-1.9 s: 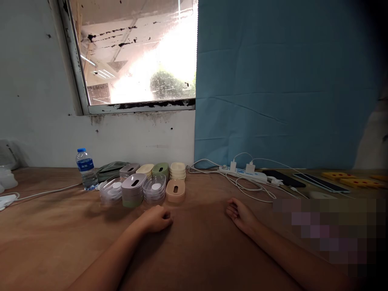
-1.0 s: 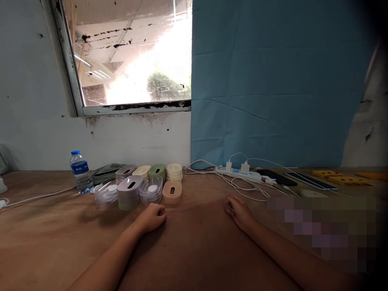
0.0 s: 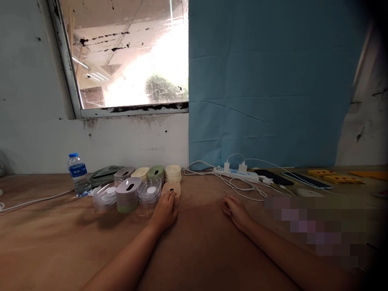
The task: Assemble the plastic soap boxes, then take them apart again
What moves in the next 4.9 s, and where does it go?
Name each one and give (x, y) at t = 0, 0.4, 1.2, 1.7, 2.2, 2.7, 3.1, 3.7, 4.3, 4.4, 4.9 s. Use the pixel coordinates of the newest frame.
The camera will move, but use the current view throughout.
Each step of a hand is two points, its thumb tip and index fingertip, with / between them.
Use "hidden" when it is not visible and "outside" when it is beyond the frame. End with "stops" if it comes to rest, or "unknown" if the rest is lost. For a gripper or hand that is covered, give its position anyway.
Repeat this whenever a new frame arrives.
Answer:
pink soap box base: (172, 191) (171, 191) (176, 206) (174, 209) (176, 210) (180, 203) (193, 232) (193, 236) stops
cream soap tray: (173, 169) (173, 169) (173, 169) (171, 169) (206, 204) (192, 237) (192, 250) (192, 256) stops
left hand: (173, 209)/(178, 195) (172, 209)/(178, 196) (178, 224)/(178, 212) (173, 225)/(175, 221) (175, 223)/(178, 218) (175, 219)/(180, 209) (181, 242)/(188, 234) (179, 248)/(187, 237) (179, 259)/(185, 246) (180, 256)/(186, 240) (145, 197)/(151, 188)
right hand: (220, 193)/(217, 193) (220, 194)/(225, 203) (173, 171)/(173, 169) (171, 171)/(171, 167) (221, 223)/(220, 218) (219, 237)/(207, 217) (213, 264)/(200, 223) (214, 266)/(199, 228) (214, 272)/(196, 228) (212, 271)/(197, 221) (212, 266)/(197, 221)

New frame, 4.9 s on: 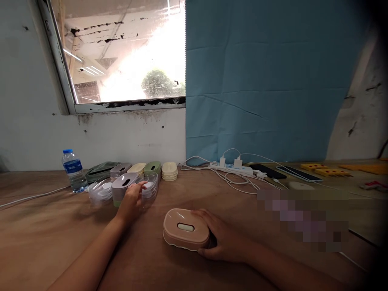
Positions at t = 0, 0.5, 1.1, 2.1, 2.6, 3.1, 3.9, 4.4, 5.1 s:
pink soap box base: (186, 229) (186, 228) (185, 227) (185, 228) (186, 227) (185, 228) (184, 230) (185, 230) (204, 179)
clear soap box lid: (147, 184) (147, 178) (179, 198) (184, 219) (185, 220) (185, 219) (184, 221) (184, 222) (203, 175)
left hand: (141, 192)/(147, 182) (143, 188)/(141, 185) (159, 194)/(155, 191) (167, 203)/(164, 204) (168, 207)/(169, 210) (170, 214)/(177, 208) (169, 230)/(177, 210) (170, 227)/(179, 208) (162, 210)/(168, 206)
right hand: (204, 254)/(191, 213) (205, 253)/(193, 212) (205, 229)/(204, 198) (202, 239)/(195, 213) (204, 237)/(196, 214) (202, 237)/(192, 214) (204, 245)/(185, 220) (203, 249)/(190, 217) (205, 182)/(205, 173)

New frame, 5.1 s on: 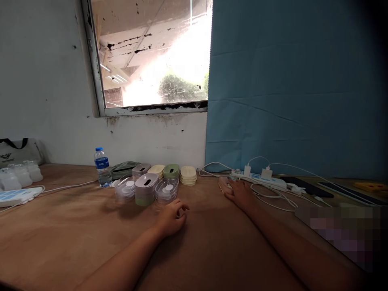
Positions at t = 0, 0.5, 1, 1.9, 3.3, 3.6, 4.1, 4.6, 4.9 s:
clear soap box lid: (226, 184) (234, 180) stops
cream soap tray: (188, 171) (188, 171) (190, 168) (216, 233) (220, 235) (224, 234) (227, 250) (222, 252) (214, 250)
green soap box base: (172, 171) (172, 171) (172, 171) (176, 168) (195, 225) (199, 229) (215, 226) (217, 232) (214, 232)
left hand: (183, 215)/(190, 211) (180, 208)/(185, 207) (178, 206)/(183, 206) (178, 169)/(175, 170) (210, 208)/(209, 208) (203, 263)/(208, 235) (213, 240)/(220, 231) (215, 259)/(225, 241) (190, 215)/(198, 208)
right hand: (228, 191)/(228, 181) (192, 181)/(192, 177) (191, 177)/(191, 173) (243, 238)/(231, 237) (236, 229)/(225, 218) (236, 230)/(225, 224) (241, 234)/(229, 213) (240, 259)/(219, 221) (238, 257)/(219, 219)

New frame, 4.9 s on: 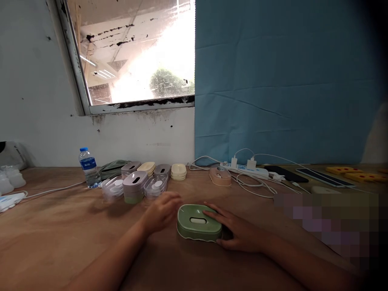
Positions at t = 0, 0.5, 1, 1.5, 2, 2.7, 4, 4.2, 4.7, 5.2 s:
green soap box base: (199, 222) (199, 222) (199, 222) (198, 223) (198, 223) (197, 226) (196, 229) (200, 219) (217, 168) (218, 169)
clear soap box lid: (156, 184) (157, 184) (169, 180) (204, 204) (212, 209) (196, 218) (195, 221) (199, 212) (217, 165) (218, 165)
left hand: (175, 208)/(183, 202) (155, 191)/(158, 184) (151, 180)/(146, 174) (191, 231)/(193, 239) (176, 204)/(177, 196) (183, 212)/(180, 202) (181, 213)/(178, 203) (175, 203)/(174, 199) (174, 201)/(170, 199) (178, 208)/(173, 201)
right hand: (220, 244)/(204, 211) (221, 243)/(204, 213) (218, 237)/(208, 201) (215, 232)/(206, 201) (216, 242)/(211, 193) (207, 240)/(196, 210) (214, 259)/(194, 213) (211, 237)/(200, 203) (213, 171)/(221, 162) (215, 173)/(223, 161)

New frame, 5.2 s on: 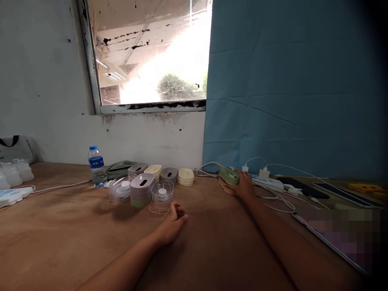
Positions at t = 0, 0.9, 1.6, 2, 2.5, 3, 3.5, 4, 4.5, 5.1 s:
cream soap tray: (186, 174) (189, 172) (220, 240) (219, 244) (223, 255) (220, 260) (218, 264) (218, 263) (218, 265) (204, 257)
gray soap box base: (169, 174) (169, 174) (176, 172) (176, 171) (220, 228) (220, 239) (218, 242) (218, 242) (218, 244) (205, 239)
clear soap box lid: (162, 192) (162, 192) (162, 192) (162, 192) (162, 192) (162, 192) (166, 192) (177, 186) (212, 223) (209, 229)
left hand: (188, 216)/(182, 208) (166, 202)/(167, 189) (179, 174)/(177, 172) (181, 171)/(179, 169) (198, 234)/(207, 224) (200, 247)/(209, 238) (162, 200)/(167, 192) (162, 184)/(155, 176) (191, 208)/(186, 196) (187, 208)/(186, 204)
right hand: (226, 182)/(235, 169) (191, 174)/(192, 171) (249, 246)/(239, 245) (245, 243)/(234, 243) (241, 242)/(232, 210) (244, 275)/(218, 227) (246, 277)/(219, 229) (243, 276)/(220, 223) (232, 254)/(224, 220) (233, 257)/(224, 227)

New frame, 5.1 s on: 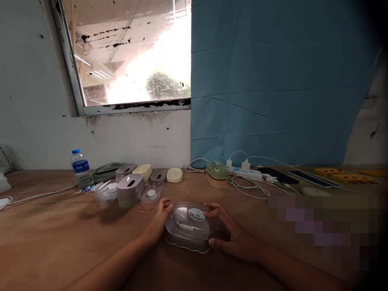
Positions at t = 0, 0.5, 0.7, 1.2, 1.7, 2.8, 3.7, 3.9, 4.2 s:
cream soap tray: (187, 247) (194, 253) (194, 254) hidden hidden hidden hidden hidden hidden
gray soap box base: (188, 231) (195, 235) (195, 234) (195, 195) (194, 176) (200, 177) stops
clear soap box lid: (192, 221) (195, 227) (195, 227) (195, 190) (193, 172) (200, 172) stops
cream soap tray: (174, 174) (174, 174) (174, 174) (174, 174) (174, 174) (189, 219) (194, 227) stops
left hand: (172, 204)/(172, 200) (184, 218)/(176, 206) (184, 219)/(178, 208) (170, 208)/(168, 203) (169, 209)/(168, 203) (151, 204)/(155, 199) (166, 178)/(165, 177) (166, 177)/(164, 175) (163, 175)/(165, 170)
right hand: (212, 244)/(205, 218) (217, 263)/(202, 223) (219, 261)/(203, 225) (200, 206)/(199, 189) (189, 179)/(190, 173) (212, 222)/(207, 227) (219, 226)/(211, 229) stops

